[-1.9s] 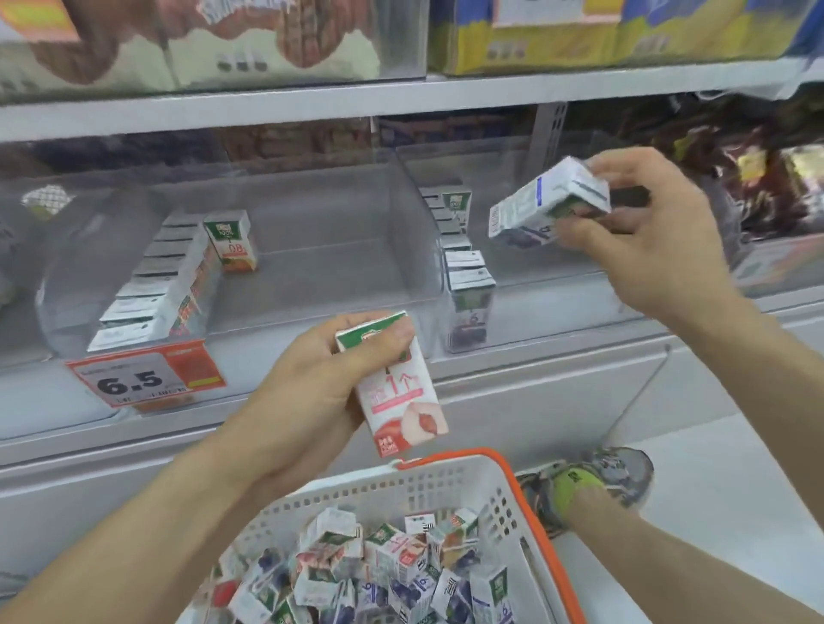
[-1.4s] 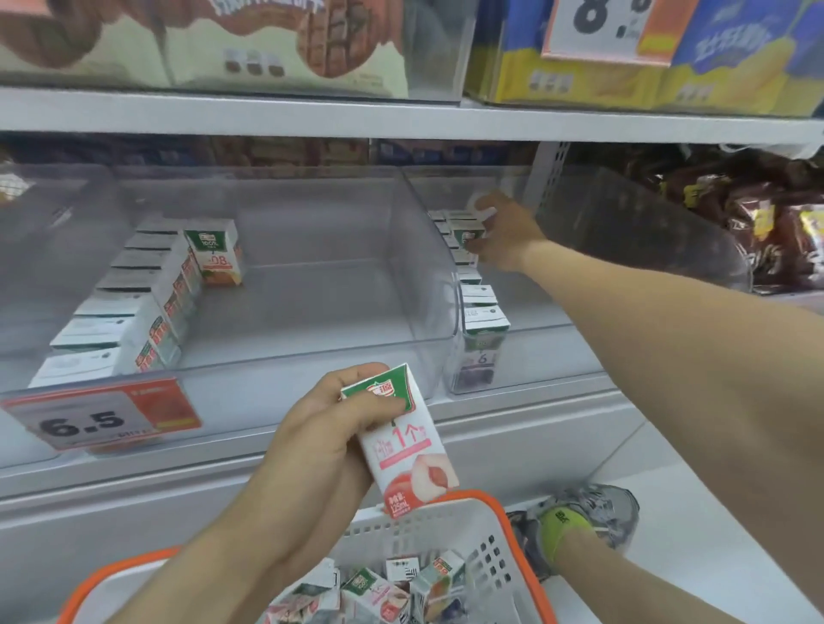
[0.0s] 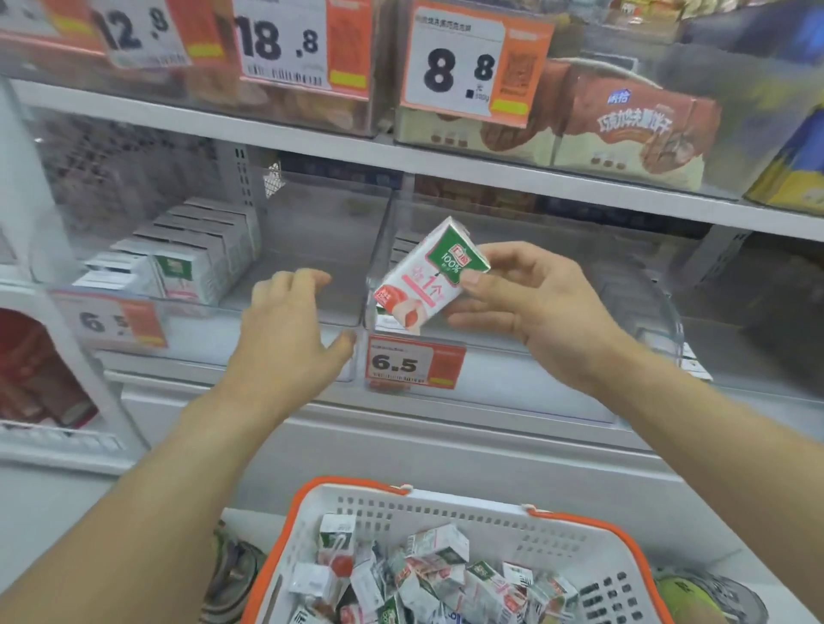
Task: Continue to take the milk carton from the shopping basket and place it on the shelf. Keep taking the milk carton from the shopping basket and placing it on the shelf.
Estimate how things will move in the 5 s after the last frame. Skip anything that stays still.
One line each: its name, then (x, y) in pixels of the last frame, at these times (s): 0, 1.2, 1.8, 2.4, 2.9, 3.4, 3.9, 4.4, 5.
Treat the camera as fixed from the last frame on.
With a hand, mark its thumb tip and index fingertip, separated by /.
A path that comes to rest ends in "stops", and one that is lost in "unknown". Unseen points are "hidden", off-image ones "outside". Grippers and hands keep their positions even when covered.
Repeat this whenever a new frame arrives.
pink peach drink carton: (430, 275) (41, 305) stops
pink peach drink carton: hidden hidden hidden outside outside outside outside (588, 593) (656, 399)
purple grape drink carton: hidden hidden hidden outside outside (512, 597) (520, 617) (643, 577) (743, 312)
left hand: (352, 327)/(323, 273) (260, 367)/(272, 359) outside outside/(393, 607) outside (466, 593)/(481, 612) outside/(501, 609) (612, 611)/(592, 550) (650, 396)/(610, 374)
right hand: (466, 281)/(464, 264) (274, 334)/(280, 330) outside outside outside outside/(518, 603) outside/(520, 556) (643, 555)/(615, 530) (751, 322)/(766, 291)

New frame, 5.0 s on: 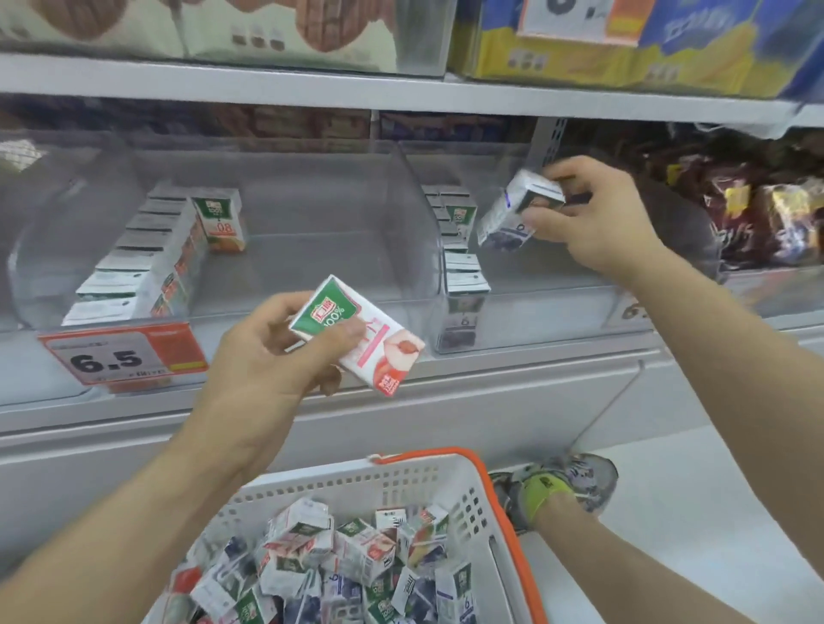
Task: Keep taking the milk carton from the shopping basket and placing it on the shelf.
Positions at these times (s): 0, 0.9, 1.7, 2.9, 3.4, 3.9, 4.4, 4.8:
pink peach drink carton: (358, 335) (326, 382) outside outside hidden hidden hidden hidden
purple grape drink carton: (520, 210) (468, 230) stops
left hand: (364, 331)/(349, 312) (330, 328)/(323, 325) outside outside outside outside outside outside
right hand: (524, 219)/(535, 182) (450, 289)/(446, 273) outside outside outside outside outside/(343, 619) outside

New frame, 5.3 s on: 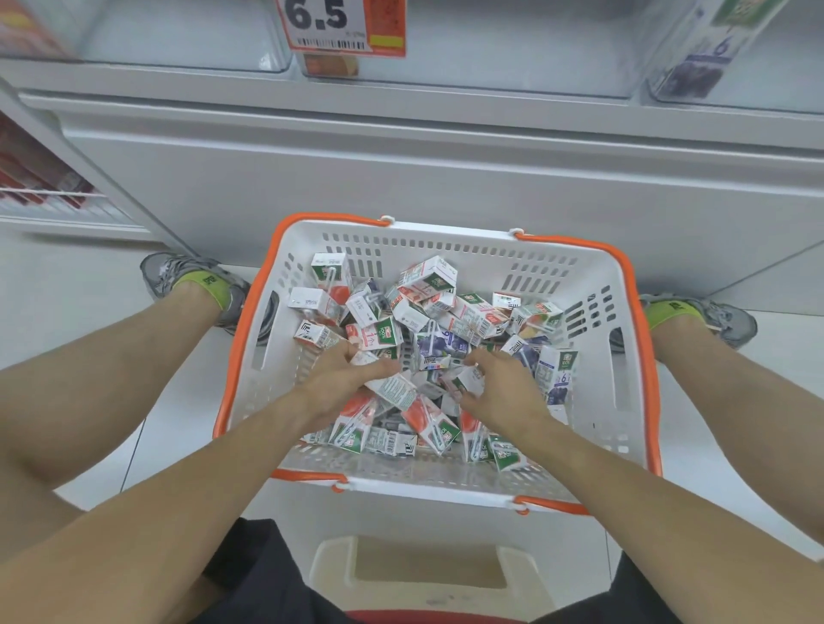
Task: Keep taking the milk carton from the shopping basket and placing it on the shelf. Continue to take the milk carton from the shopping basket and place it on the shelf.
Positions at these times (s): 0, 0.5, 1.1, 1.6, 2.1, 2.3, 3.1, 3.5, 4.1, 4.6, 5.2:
pink peach drink carton: (384, 381) (421, 382) (430, 399) (426, 401) (405, 400) (359, 352) outside outside outside outside outside
pink peach drink carton: (463, 381) (475, 383) (477, 413) (448, 404) (414, 420) (373, 380) outside outside outside outside outside
left hand: (405, 369)/(377, 363) (428, 388)/(422, 379) (442, 368)/(451, 388) (461, 397)/(461, 398) (431, 428)/(444, 388) (383, 391)/(395, 331) outside outside outside outside (247, 124)/(254, 129)
right hand: (465, 394)/(466, 360) (478, 384)/(497, 345) (495, 386)/(480, 366) (476, 375)/(468, 365) (440, 418)/(413, 362) (391, 375)/(381, 321) outside outside outside outside (247, 130)/(245, 121)

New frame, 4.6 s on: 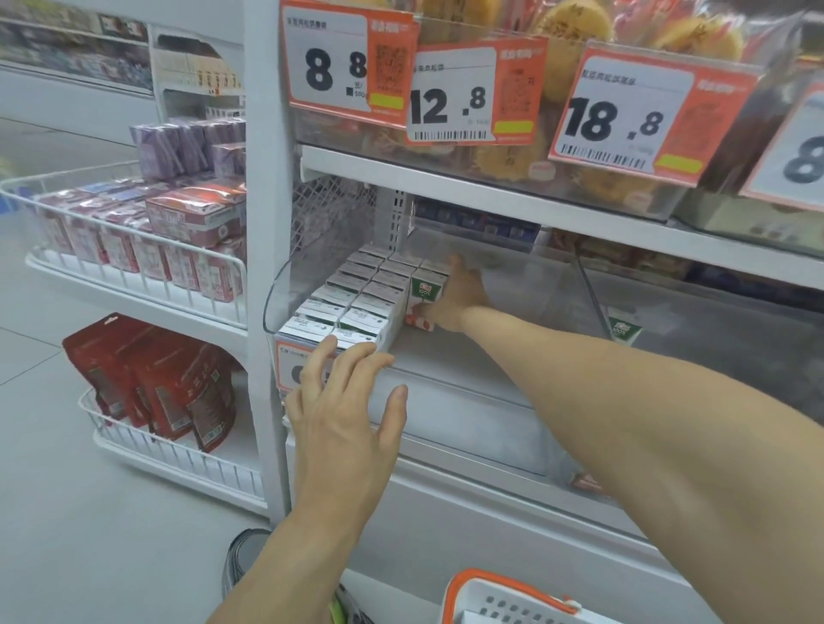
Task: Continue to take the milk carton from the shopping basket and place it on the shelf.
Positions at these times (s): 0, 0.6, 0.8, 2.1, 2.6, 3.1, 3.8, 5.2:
left hand: (399, 388)/(392, 361) (590, 593)/(579, 584) outside outside outside outside outside outside
right hand: (420, 308)/(445, 258) (609, 617)/(605, 604) outside outside outside outside outside outside

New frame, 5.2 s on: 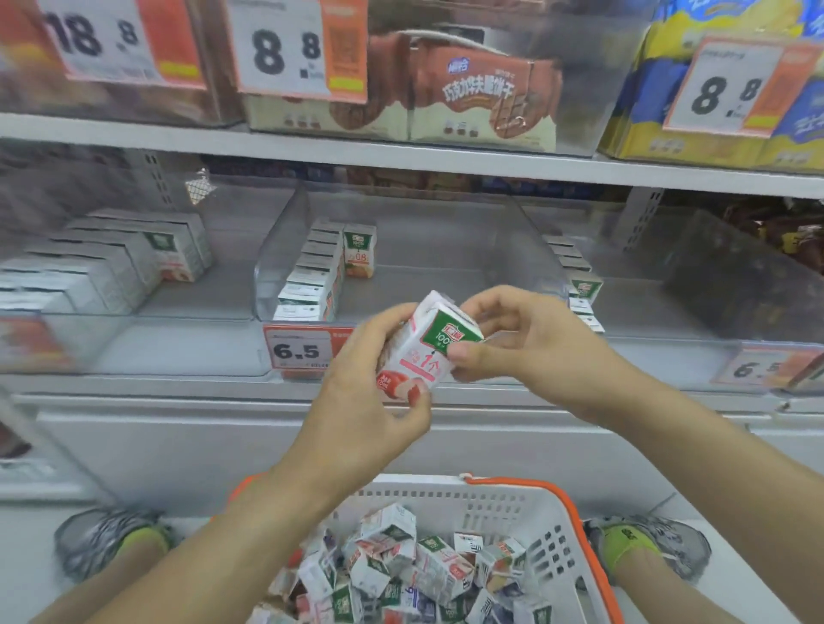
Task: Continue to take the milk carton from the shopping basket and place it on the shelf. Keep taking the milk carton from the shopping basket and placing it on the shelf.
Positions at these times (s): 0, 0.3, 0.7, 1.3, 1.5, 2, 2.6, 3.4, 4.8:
pink peach drink carton: (427, 347) (254, 290) (147, 250) (155, 266) stops
pink peach drink carton: outside outside outside outside outside outside outside (360, 477) (381, 412)
pink peach drink carton: outside outside outside outside outside outside outside (467, 465) (463, 412)
left hand: (430, 393)/(426, 306) (257, 351)/(218, 259) (130, 327)/(94, 309) (145, 342)/(126, 306) (271, 493)/(275, 477) outside outside (360, 485)/(364, 450) (398, 427)/(406, 421)
right hand: (452, 357)/(458, 329) (280, 304)/(298, 269) (150, 244)/(170, 217) (122, 267)/(115, 254) (259, 429)/(247, 426) outside outside (489, 506)/(473, 441) (465, 449)/(471, 394)

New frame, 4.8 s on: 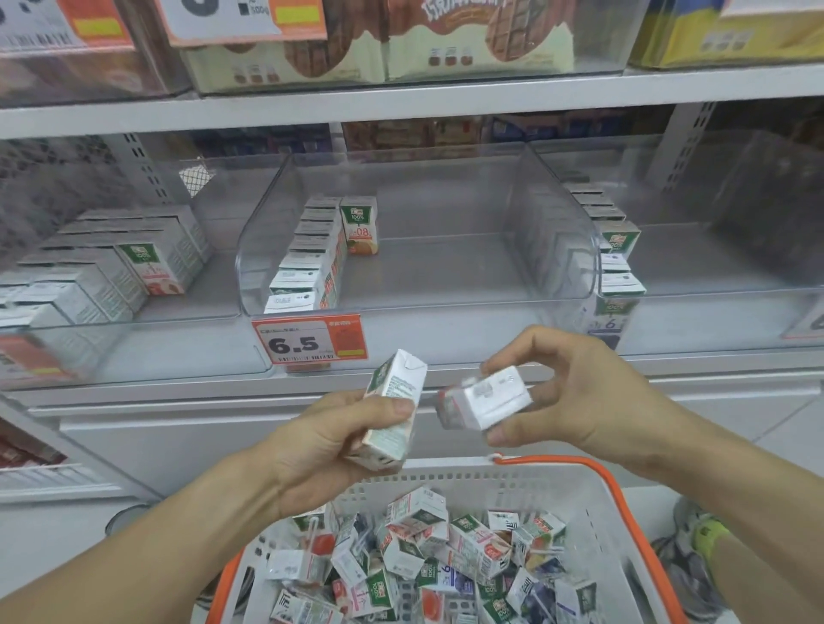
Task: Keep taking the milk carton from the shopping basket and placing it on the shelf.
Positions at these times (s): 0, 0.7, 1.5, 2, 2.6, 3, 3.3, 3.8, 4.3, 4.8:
pink peach drink carton: (389, 409) (410, 420) (326, 498) (72, 282) (124, 267) (110, 261) (110, 261) hidden hidden hidden
pink peach drink carton: (484, 401) (464, 417) (346, 471) (119, 319) (130, 298) stops
mixed fruit drink carton: outside outside outside outside outside outside outside outside outside (547, 622)
left hand: (408, 427)/(419, 416) (395, 351)/(446, 393) (331, 496)/(352, 397) (70, 356)/(41, 310) (89, 343)/(51, 323) (78, 342)/(43, 314) (242, 392)/(265, 388) outside/(385, 612) outside (422, 603)/(433, 622)
right hand: (488, 445)/(493, 380) (468, 367)/(469, 401) (343, 490)/(330, 443) (109, 359)/(125, 280) (131, 305)/(141, 229) (112, 267)/(108, 209) (300, 393)/(289, 383) outside/(485, 610) outside outside/(546, 587)

